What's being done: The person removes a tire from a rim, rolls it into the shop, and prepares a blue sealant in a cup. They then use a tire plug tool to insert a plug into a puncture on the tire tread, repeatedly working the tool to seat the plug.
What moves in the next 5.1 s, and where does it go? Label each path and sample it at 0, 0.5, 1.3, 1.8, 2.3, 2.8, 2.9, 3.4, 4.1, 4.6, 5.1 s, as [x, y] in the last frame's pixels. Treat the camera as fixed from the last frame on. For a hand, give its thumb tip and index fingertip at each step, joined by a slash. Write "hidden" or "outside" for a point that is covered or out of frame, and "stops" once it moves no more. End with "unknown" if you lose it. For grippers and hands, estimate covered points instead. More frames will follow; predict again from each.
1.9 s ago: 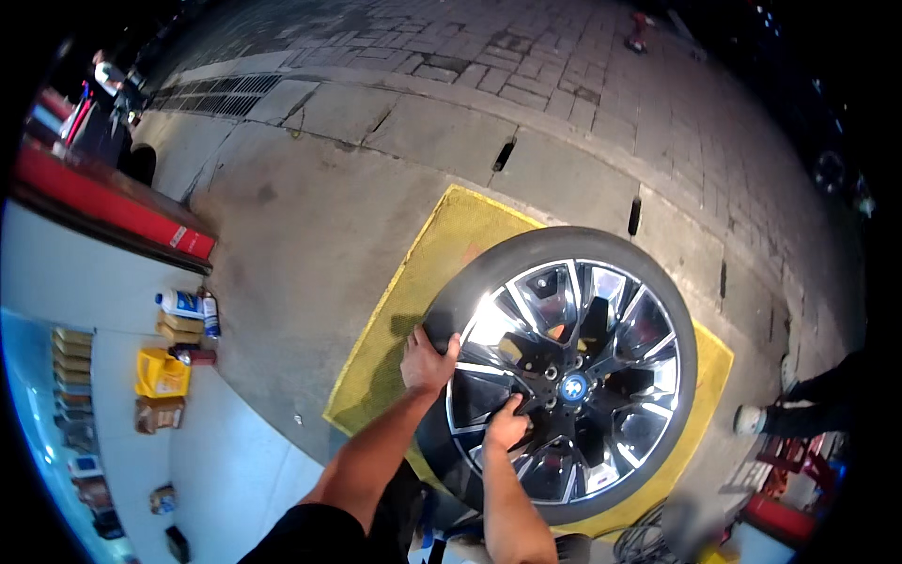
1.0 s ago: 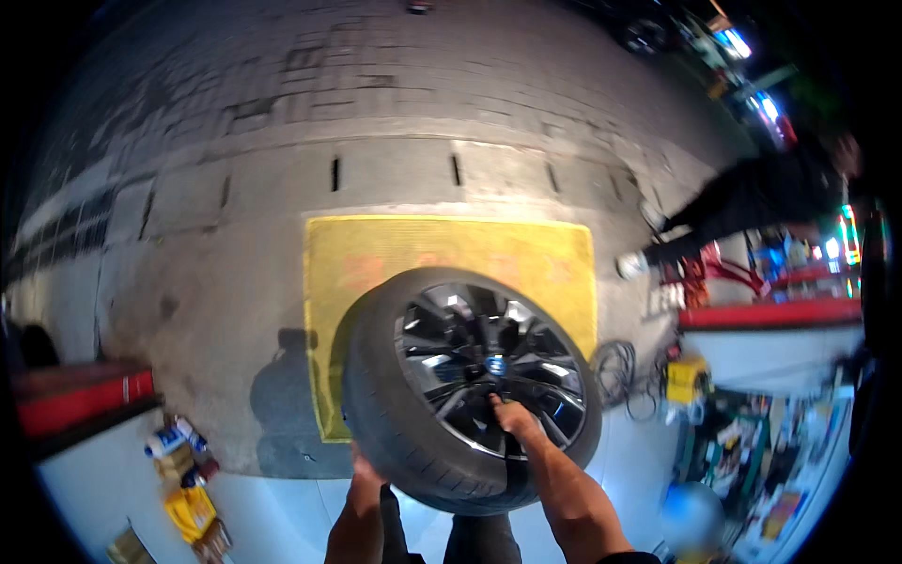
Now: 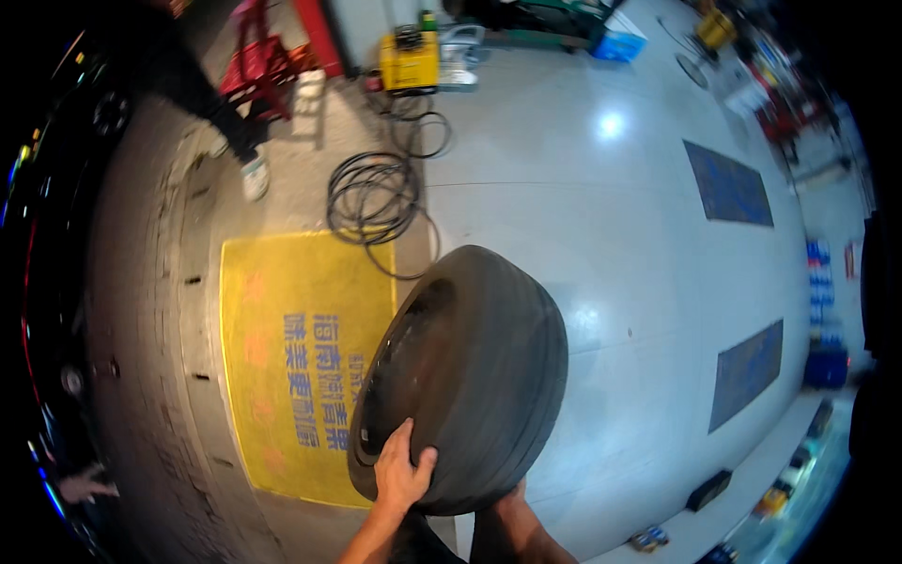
car wheel with black tire: [458, 381] [504, 333] [587, 237] [636, 205] [663, 161] [673, 125] [676, 118] [673, 77] [657, 35] [640, 13] outside
left hand: [432, 449]/[409, 426] [542, 346]/[529, 297] [672, 188]/[647, 173] [685, 164]/[665, 148] [699, 86]/[682, 88] [691, 71]/[678, 73] [689, 56]/[678, 61] [683, 28]/[675, 31] outside outside outside
right hand: [516, 461]/[496, 451] [658, 351]/[627, 348] [705, 208]/[701, 232] [724, 182]/[723, 207] [707, 129]/[719, 148] [714, 79]/[723, 91] [717, 86]/[725, 98] [708, 46]/[712, 55] [682, 9]/[687, 14] outside outside

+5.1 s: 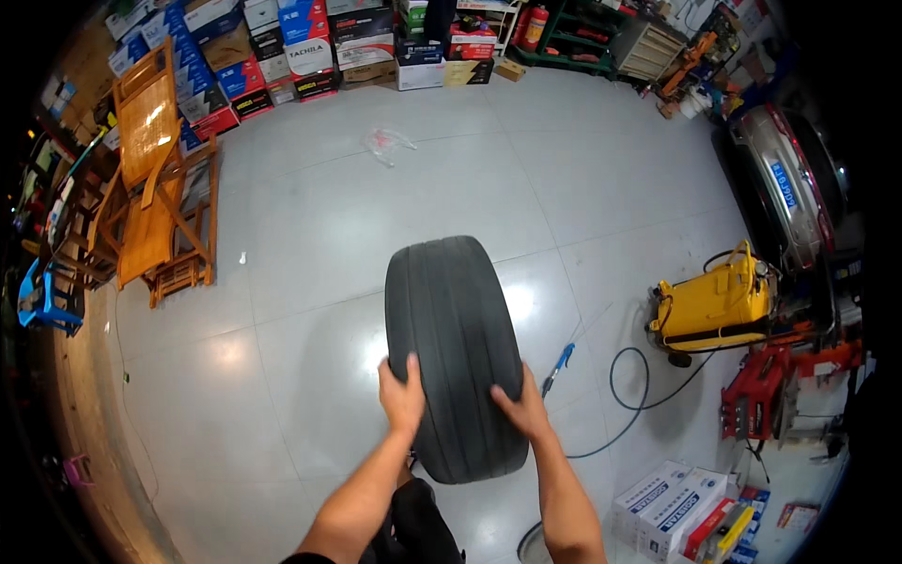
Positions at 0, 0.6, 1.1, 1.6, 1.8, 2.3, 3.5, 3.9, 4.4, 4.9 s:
car wheel with black tire: [455, 358] [491, 215] [464, 170] [486, 151] [487, 144] [495, 135] [479, 117] stops
left hand: [412, 360]/[389, 357] [476, 223]/[444, 209] [442, 194]/[417, 207] [442, 114]/[421, 134] [443, 84]/[422, 98] [463, 94]/[442, 103] [503, 97]/[504, 110] [520, 95]/[517, 103] [520, 90]/[517, 88] [498, 41]/[493, 49]
right hand: [493, 389]/[519, 361] [537, 165]/[550, 178] [497, 86]/[496, 83] [527, 76]/[524, 82] [538, 84]/[537, 92] [518, 70]/[522, 72] [512, 19]/[514, 16] outside outside outside

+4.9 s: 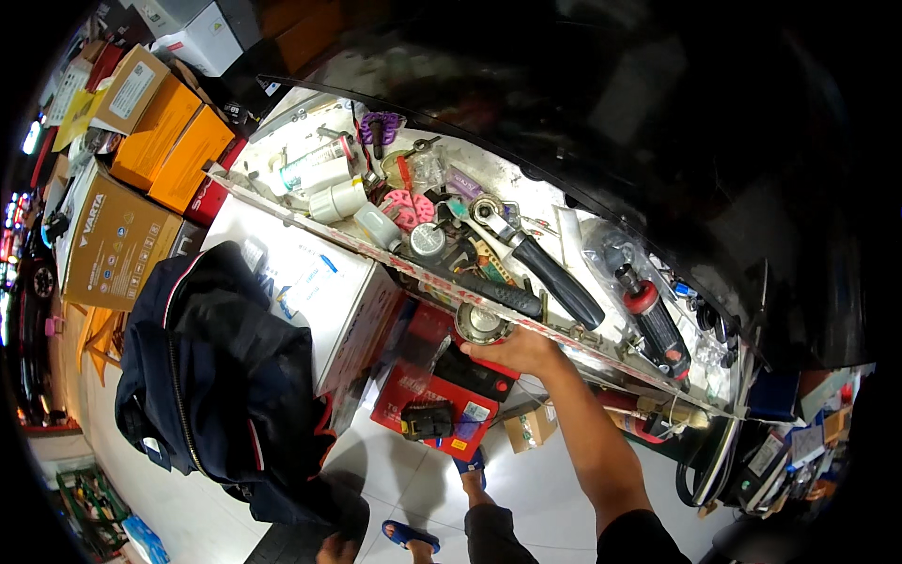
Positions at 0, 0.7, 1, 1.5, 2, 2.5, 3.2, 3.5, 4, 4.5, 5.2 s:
white plastic tub of blue patches: hidden [433, 297] [448, 335] [438, 522] outside [443, 534] hidden hidden hidden [451, 539] [451, 539]
round white lid: hidden hidden [455, 328] [441, 523] outside [443, 534] hidden hidden hidden [447, 543] [447, 543]
small metal glue can: [482, 323] [484, 333] [489, 397] [492, 552] outside [475, 526] hidden hidden hidden [478, 530] [478, 530]
left hand: [345, 553]/[339, 544] [463, 313]/[429, 252] [428, 351]/[406, 308] [430, 537]/[417, 497] outside [440, 537]/[431, 517] outside [642, 559]/[635, 555] [761, 540]/[760, 534] [795, 481]/[791, 480] [798, 468]/[793, 471]
right hand: [465, 350]/[479, 307] [470, 364]/[467, 321] [475, 427]/[477, 372] [482, 561]/[479, 525] outside/[482, 549] [475, 531]/[481, 517] outside outside outside [782, 520]/[778, 522] [830, 414]/[831, 406]

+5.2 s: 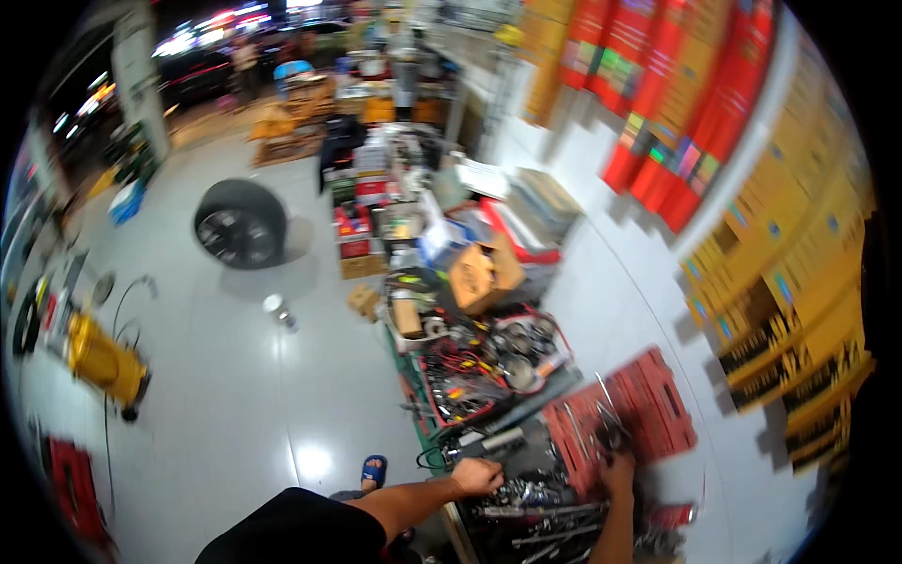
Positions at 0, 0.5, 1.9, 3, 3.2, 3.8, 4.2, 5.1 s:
white plastic tub of blue patches: [276, 307] [276, 307] [276, 307] [254, 291] [255, 289] [247, 295] stops
round white lid: [273, 303] [273, 303] [273, 303] [255, 291] [256, 290] [248, 295] stops
left hand: [500, 477]/[491, 474] [421, 482]/[429, 475] [199, 295]/[204, 295] [250, 302]/[255, 285] [253, 300]/[259, 285] [246, 307]/[255, 293] stops
right hand: [600, 461]/[605, 453] [515, 486]/[529, 473] [225, 313]/[228, 324] [271, 304]/[276, 305] [269, 300]/[277, 300] [246, 305]/[255, 295] stops

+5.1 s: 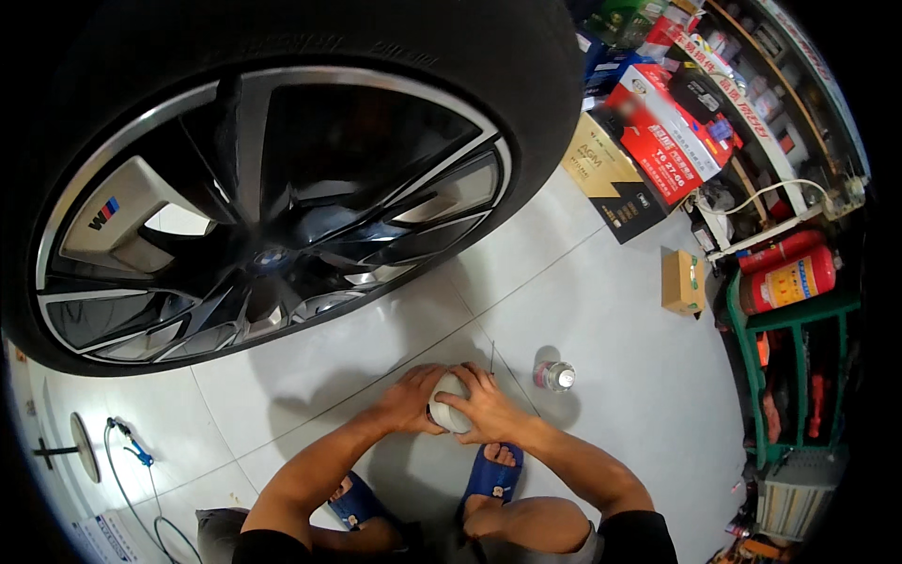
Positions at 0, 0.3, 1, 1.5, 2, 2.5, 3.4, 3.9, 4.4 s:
white plastic tub of blue patches: [443, 403] [444, 405] [441, 407] [424, 377] [410, 373] stops
round white lid: [452, 403] [456, 405] [447, 407] [469, 387] [495, 326] stops
small black rubber patch: hidden hidden hidden hidden hidden hidden [409, 459] [422, 474] [420, 501]
left hand: [445, 426]/[444, 369] [443, 430]/[444, 374] [443, 428]/[438, 375] [419, 407]/[404, 349] [394, 385]/[403, 373] [414, 373]/[414, 362] [380, 479]/[379, 447] [385, 491]/[373, 468] [400, 524]/[390, 500]
right hand: [461, 438]/[444, 389] [443, 404]/[468, 375] [463, 439]/[441, 389] [460, 416]/[471, 359] [489, 350]/[520, 331] [564, 387]/[573, 382] [422, 479]/[404, 441] [420, 501]/[415, 460] [415, 516]/[414, 475]

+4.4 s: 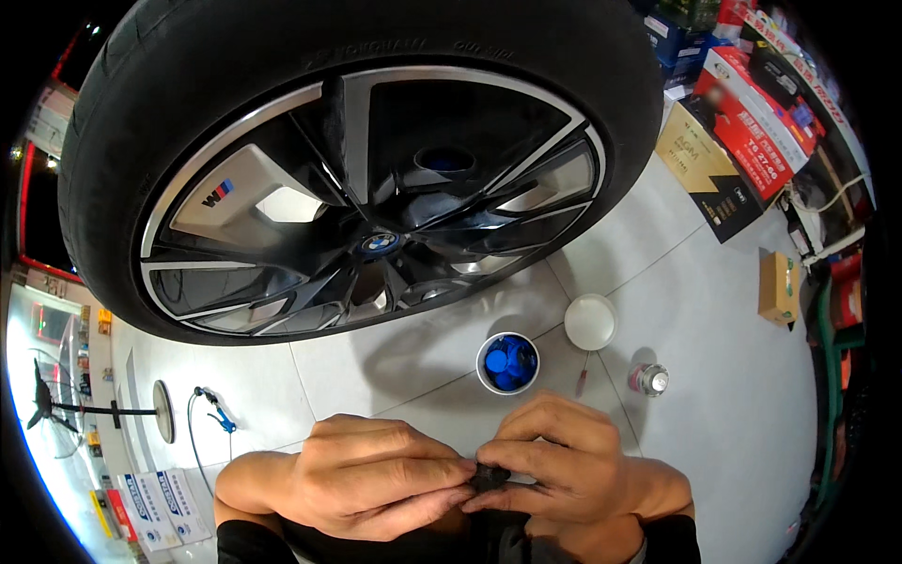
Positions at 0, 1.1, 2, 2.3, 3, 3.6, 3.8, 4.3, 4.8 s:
small black rubber patch: [488, 477] [489, 463] [477, 457] [478, 444] [500, 463] [475, 475] stops
left hand: [462, 496]/[459, 471] [459, 474]/[472, 457] [448, 458]/[438, 456] [444, 439]/[428, 441] [433, 474]/[433, 463] [447, 482]/[445, 463] [444, 482]/[443, 462] [448, 487]/[449, 468] [450, 468]/[450, 455]
right hand: [480, 492]/[487, 450] [485, 486]/[498, 442] [474, 470]/[473, 438] [482, 466]/[475, 444] [516, 458]/[475, 442] [484, 477]/[456, 449] [484, 472]/[460, 444] [484, 478]/[461, 452] [470, 483]/[466, 458]

